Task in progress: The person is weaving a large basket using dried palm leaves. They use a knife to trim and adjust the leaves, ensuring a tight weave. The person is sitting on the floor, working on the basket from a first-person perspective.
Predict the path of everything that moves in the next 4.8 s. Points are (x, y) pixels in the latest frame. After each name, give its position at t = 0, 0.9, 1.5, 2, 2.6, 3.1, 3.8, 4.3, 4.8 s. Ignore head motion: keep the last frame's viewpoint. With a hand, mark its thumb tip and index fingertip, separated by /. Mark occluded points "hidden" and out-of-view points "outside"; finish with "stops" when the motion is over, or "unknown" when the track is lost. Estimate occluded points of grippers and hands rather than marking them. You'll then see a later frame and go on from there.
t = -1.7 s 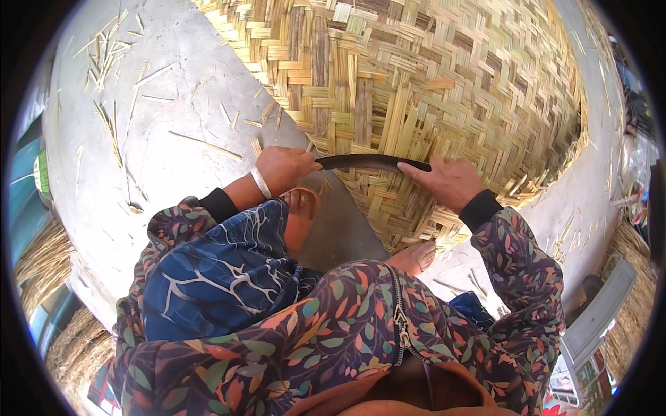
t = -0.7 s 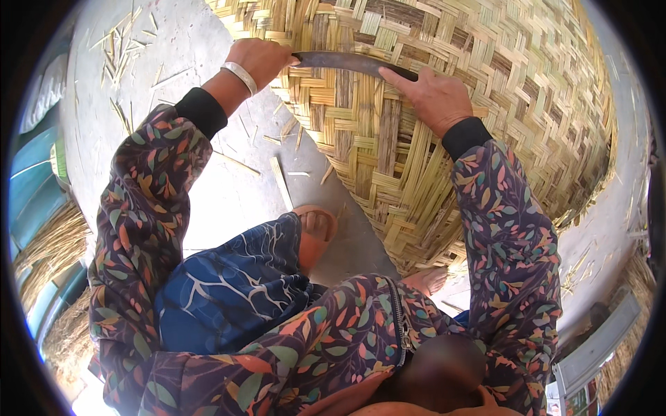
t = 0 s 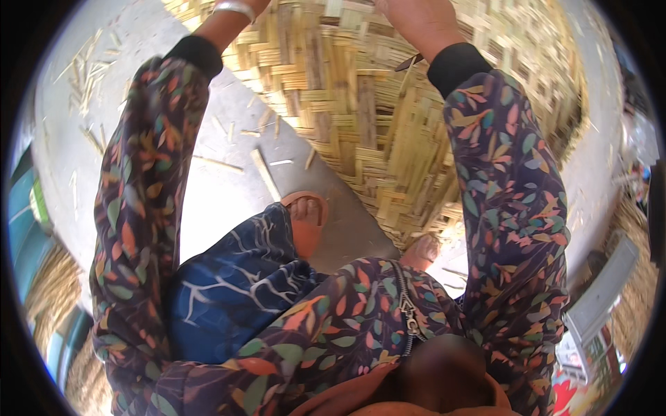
long curved dark knife: (406, 63) (412, 200) (417, 134) (419, 128) (412, 152) (422, 142) (426, 137) (437, 136) (415, 134)
left hand: outside (383, 87)/(377, 73) (375, 87)/(369, 78) (371, 213)/(357, 204) (394, 90)/(394, 81) (398, 94)/(397, 84) (387, 197)/(383, 194) (377, 75)/(384, 66) (371, 81)/(367, 71)
right hand: (380, 0)/outside (447, 241)/(442, 215) (442, 169)/(436, 143) (444, 165)/(437, 142) (450, 192)/(442, 163) (451, 184)/(447, 155) (450, 175)/(443, 151) (465, 187)/(461, 154) (449, 177)/(442, 148)

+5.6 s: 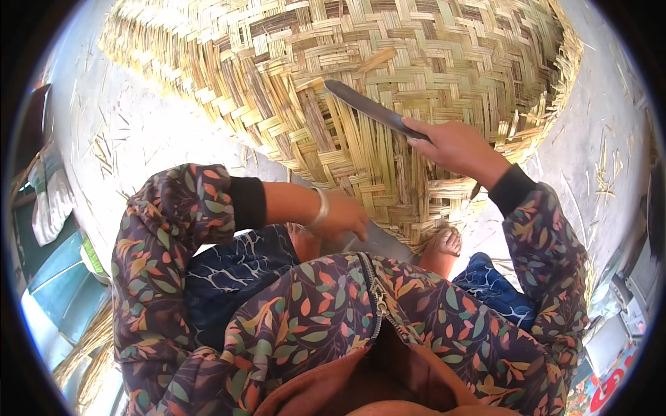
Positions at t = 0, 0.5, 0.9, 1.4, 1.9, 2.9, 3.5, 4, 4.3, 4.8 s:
long curved dark knife: (379, 112) (432, 117) (378, 160) (376, 147) (426, 143) (412, 127) (416, 127) (400, 165) (393, 152) (402, 139)
left hand: (354, 239)/(361, 235) (331, 198)/(327, 191) (309, 198)/(320, 192) (307, 198)/(319, 188) (376, 143)/(376, 135) (370, 124)/(371, 118) (357, 103)/(356, 93) (357, 98)/(385, 81) (352, 105)/(361, 101) (363, 109)/(361, 106)
right hand: (416, 144)/(407, 120) (456, 186)/(457, 143) (419, 204)/(410, 172) (407, 194)/(402, 162) (429, 192)/(434, 164) (425, 168)/(425, 142) (435, 181)/(431, 151) (439, 201)/(424, 174) (434, 187)/(423, 161) (435, 170)/(426, 149)

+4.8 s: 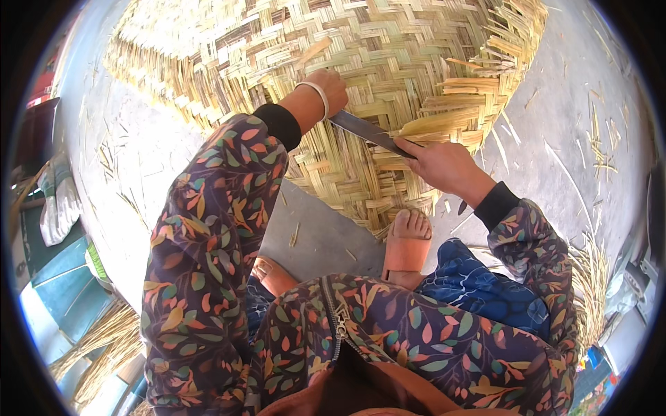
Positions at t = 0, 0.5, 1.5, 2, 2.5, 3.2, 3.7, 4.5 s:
long curved dark knife: (373, 134) (374, 137) (360, 132) (367, 125) (361, 125) (339, 131) (315, 132) (324, 113)
left hand: (328, 105)/(326, 103) (342, 124)/(338, 128) (306, 91)/(312, 89) (327, 102)/(323, 102) (266, 182)/(272, 179) (295, 104)/(295, 107) (292, 106)/(286, 109) (294, 95)/(295, 105)
right hand: (413, 165)/(401, 141) (407, 158)/(396, 140) (409, 163)/(395, 136) (403, 152)/(391, 128) (398, 162)/(391, 134) (378, 184)/(363, 150) (342, 164)/(336, 147) (348, 145)/(339, 123)

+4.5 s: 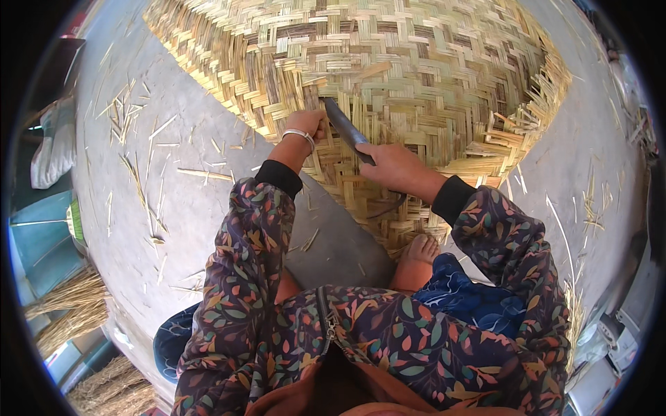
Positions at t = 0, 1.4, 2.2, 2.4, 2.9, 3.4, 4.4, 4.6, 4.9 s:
long curved dark knife: (351, 134) (431, 118) (355, 147) (355, 148) (350, 136) (346, 135) (411, 125) (403, 141) (395, 156)
left hand: (324, 110)/(323, 120) (342, 115)/(340, 122) (328, 118)/(326, 124) (326, 116)/(327, 120) (328, 115)/(324, 124) (333, 114)/(323, 130) (336, 115)/(326, 108) (354, 113)/(347, 110) (356, 120)/(348, 124)
right hand: (366, 168)/(361, 147) (431, 201)/(438, 143) (379, 179)/(373, 163) (377, 182)/(373, 163) (361, 167)/(360, 153) (360, 171)/(363, 157) (426, 207)/(435, 152) (422, 213)/(425, 164) (414, 216)/(415, 172)

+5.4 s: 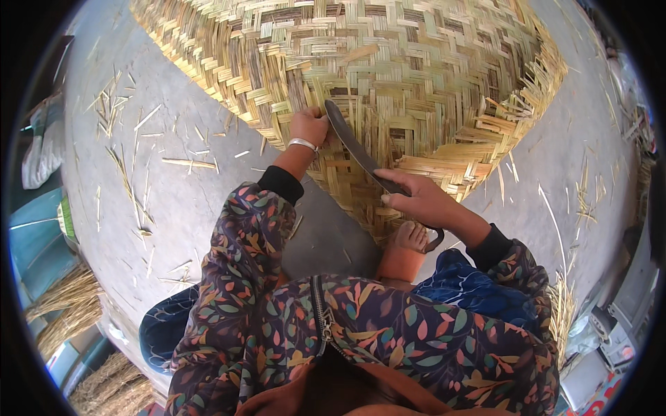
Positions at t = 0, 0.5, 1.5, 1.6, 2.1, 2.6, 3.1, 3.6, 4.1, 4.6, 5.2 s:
long curved dark knife: (360, 156) (360, 143) (354, 128) (356, 128) (391, 164) (383, 190) (382, 138) (386, 141) (389, 155) (365, 197) (385, 166)
left hand: (334, 115)/(333, 119) (333, 111)/(327, 120) (343, 119)/(328, 128) (345, 122)/(322, 126) (343, 116)/(317, 123) (353, 97)/(350, 97) (352, 101)/(346, 94) (362, 130)/(366, 126) (334, 163)/(336, 151) (362, 138)/(349, 144) (350, 137)/(346, 144)
right hand: (389, 199)/(382, 171) (377, 180)/(374, 159) (364, 168)/(362, 145) (366, 169)/(364, 147) (426, 216)/(419, 184) (426, 234)/(418, 197) (418, 183)/(416, 163) (410, 174)/(407, 157) (413, 203)/(406, 176) (404, 244)/(386, 204) (409, 206)/(403, 182)

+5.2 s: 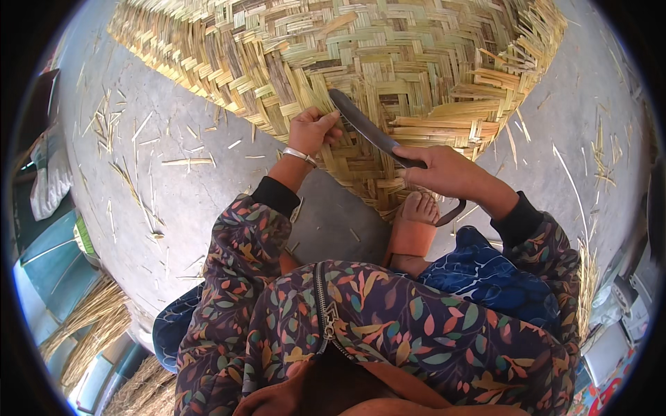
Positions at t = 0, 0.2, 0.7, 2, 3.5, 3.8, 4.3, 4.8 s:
long curved dark knife: (375, 135) (371, 130) (370, 133) (404, 167) (389, 149) (379, 137) stops
left hand: (336, 111)/(334, 120) (334, 109)/(334, 116) (338, 103)/(338, 112) (343, 110)/(322, 119) (354, 116)/(348, 128) (353, 106)/(351, 118) (357, 118)/(350, 129) (363, 122)/(346, 133)
right hand: (404, 175)/(397, 151) (405, 169)/(397, 148) (389, 178)/(389, 152) (440, 213)/(433, 189) (417, 188)/(407, 159) (394, 180)/(391, 151) (392, 178)/(387, 146) (394, 180)/(386, 146)

